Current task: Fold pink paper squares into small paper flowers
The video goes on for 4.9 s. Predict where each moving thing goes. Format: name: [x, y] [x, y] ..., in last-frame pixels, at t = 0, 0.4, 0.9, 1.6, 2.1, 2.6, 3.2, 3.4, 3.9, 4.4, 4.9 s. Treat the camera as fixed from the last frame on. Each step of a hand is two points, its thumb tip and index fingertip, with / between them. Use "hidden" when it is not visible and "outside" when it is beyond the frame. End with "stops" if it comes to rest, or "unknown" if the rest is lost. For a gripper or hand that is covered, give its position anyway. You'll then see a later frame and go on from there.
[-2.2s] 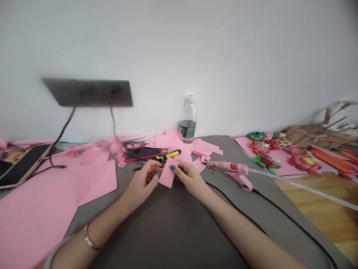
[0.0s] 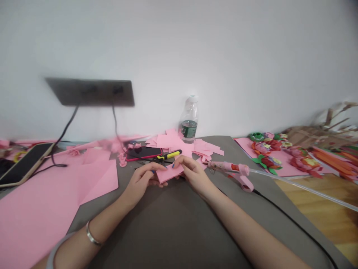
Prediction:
small pink paper square: [169, 173] [168, 174] [163, 185] [162, 188] [163, 188] [163, 189] [162, 188] [163, 188] [163, 184] [166, 178] [168, 176]
left hand: [158, 169]/[165, 170] [166, 174]/[165, 175] [163, 171]/[160, 182] [161, 172]/[163, 185] [160, 173]/[159, 186] [160, 171]/[160, 187] [160, 173]/[160, 186] [161, 172]/[160, 185] [163, 171]/[165, 182] [167, 176]/[166, 191] [167, 175]/[160, 195]
right hand: [176, 164]/[175, 168] [176, 162]/[170, 163] [164, 176]/[170, 181] [163, 178]/[166, 184] [163, 177]/[168, 183] [162, 181]/[168, 183] [163, 179]/[167, 183] [164, 177]/[168, 183] [166, 172]/[172, 180] [170, 168]/[175, 176] [171, 166]/[176, 174]

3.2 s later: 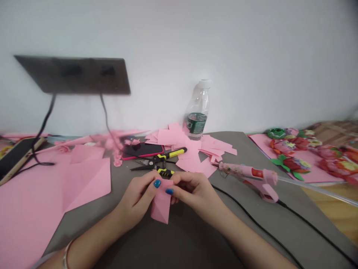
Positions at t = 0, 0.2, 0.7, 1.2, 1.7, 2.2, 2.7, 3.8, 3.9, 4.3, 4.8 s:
small pink paper square: [162, 201] [163, 200] [163, 194] [167, 185] [170, 182] [164, 192] [173, 188] [168, 189] [172, 184] [171, 183] [170, 173]
left hand: [160, 179]/[160, 195] [161, 179]/[160, 195] [164, 176]/[166, 190] [169, 183]/[167, 200] [168, 181]/[159, 206] [163, 179]/[161, 199] [165, 184]/[151, 205] [165, 181]/[160, 204] [163, 179]/[157, 202] [170, 197]/[168, 170] [162, 182]/[168, 170]
right hand: [164, 192]/[169, 193] [164, 188]/[169, 193] [167, 181]/[175, 188] [172, 174]/[179, 183] [174, 172]/[180, 180] [168, 179]/[176, 187] [179, 168]/[184, 179] [173, 173]/[179, 189] [180, 165]/[186, 182] [176, 168]/[181, 184] [168, 182]/[171, 170]

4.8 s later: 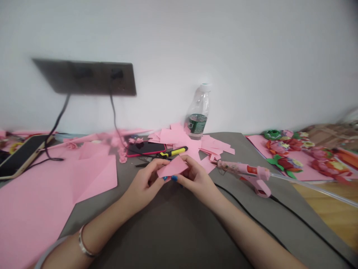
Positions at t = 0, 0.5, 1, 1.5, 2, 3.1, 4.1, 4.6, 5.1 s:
small pink paper square: [173, 168] [173, 174] [171, 169] [171, 176] [170, 171] [172, 172] [168, 176] stops
left hand: [166, 176]/[171, 166] [165, 168]/[164, 180] [163, 165]/[161, 179] [166, 173]/[169, 182] [165, 168]/[161, 183] [170, 173]/[171, 175] [170, 178]/[174, 173] [172, 177]/[171, 177] [175, 180]/[173, 177]
right hand: [171, 175]/[174, 165] [179, 163]/[181, 169] [175, 168]/[175, 169] [180, 162]/[184, 173] [177, 166]/[178, 170] [178, 167]/[176, 166] [175, 170]/[177, 175] [174, 171]/[173, 175] [174, 172]/[172, 174]

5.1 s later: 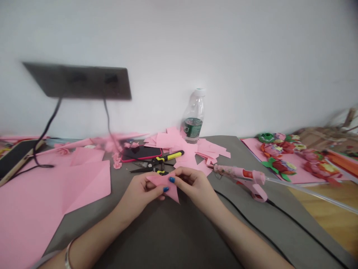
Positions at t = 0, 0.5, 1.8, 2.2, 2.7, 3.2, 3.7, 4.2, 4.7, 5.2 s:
small pink paper square: [166, 184] [164, 184] [166, 185] [166, 185] [171, 186] [172, 183] [165, 190] [173, 182] [172, 183] [168, 198]
left hand: [171, 186]/[169, 184] [170, 188]/[164, 180] [170, 189]/[166, 182] [171, 189]/[166, 184] [165, 179]/[167, 185] [156, 174]/[151, 188] [164, 184]/[154, 203] [153, 176]/[149, 206] [156, 179]/[152, 195] [163, 186]/[157, 194]
right hand: [169, 178]/[168, 180] [170, 179]/[170, 184] [168, 177]/[171, 185] [169, 177]/[172, 187] [170, 175]/[173, 184] [176, 170]/[181, 180] [168, 179]/[174, 189] [176, 170]/[183, 181] [173, 173]/[183, 184] [166, 184]/[173, 193]

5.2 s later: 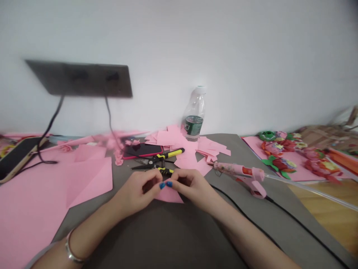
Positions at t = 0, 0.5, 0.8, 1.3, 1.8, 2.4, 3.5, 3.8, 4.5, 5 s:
small pink paper square: [168, 194] [170, 194] [170, 192] [151, 155] [154, 159] [152, 157] [174, 179] [167, 171] [165, 171] [164, 172]
left hand: [163, 182]/[158, 190] [166, 186]/[155, 196] [165, 185]/[151, 197] [143, 159]/[138, 175] [145, 164]/[144, 180] [142, 161]/[138, 177] [164, 182]/[164, 197] [157, 174]/[158, 187] [157, 173]/[157, 186] [158, 172]/[162, 182]
right hand: [166, 180]/[173, 189] [165, 182]/[169, 191] [167, 181]/[171, 188] [177, 178]/[167, 153] [149, 224]/[148, 175] [187, 172]/[177, 146] [158, 191]/[163, 208] [171, 174]/[173, 194] [178, 167]/[175, 184] [176, 167]/[174, 184]

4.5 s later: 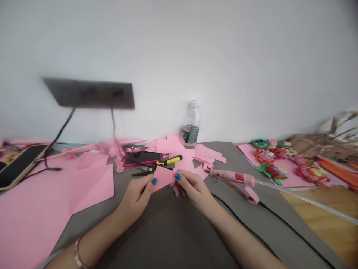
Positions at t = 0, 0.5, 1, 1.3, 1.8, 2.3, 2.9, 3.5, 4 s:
small pink paper square: [164, 177] [163, 178] [169, 180] [169, 178] [167, 185] [165, 177] [167, 170] [167, 174] [163, 174]
left hand: [156, 178]/[156, 191] [157, 177]/[161, 187] [160, 185]/[166, 183] [165, 187]/[168, 181] [161, 179]/[163, 179] [155, 171]/[156, 162] [159, 184]/[161, 175] [158, 182]/[167, 182] [157, 183]/[168, 183]
right hand: [175, 173]/[173, 190] [174, 173]/[173, 189] [166, 180]/[171, 184] [167, 179]/[169, 183] [169, 179]/[172, 180] [179, 171]/[174, 164] [181, 175]/[172, 169] [174, 175]/[173, 167] [172, 177]/[172, 176]

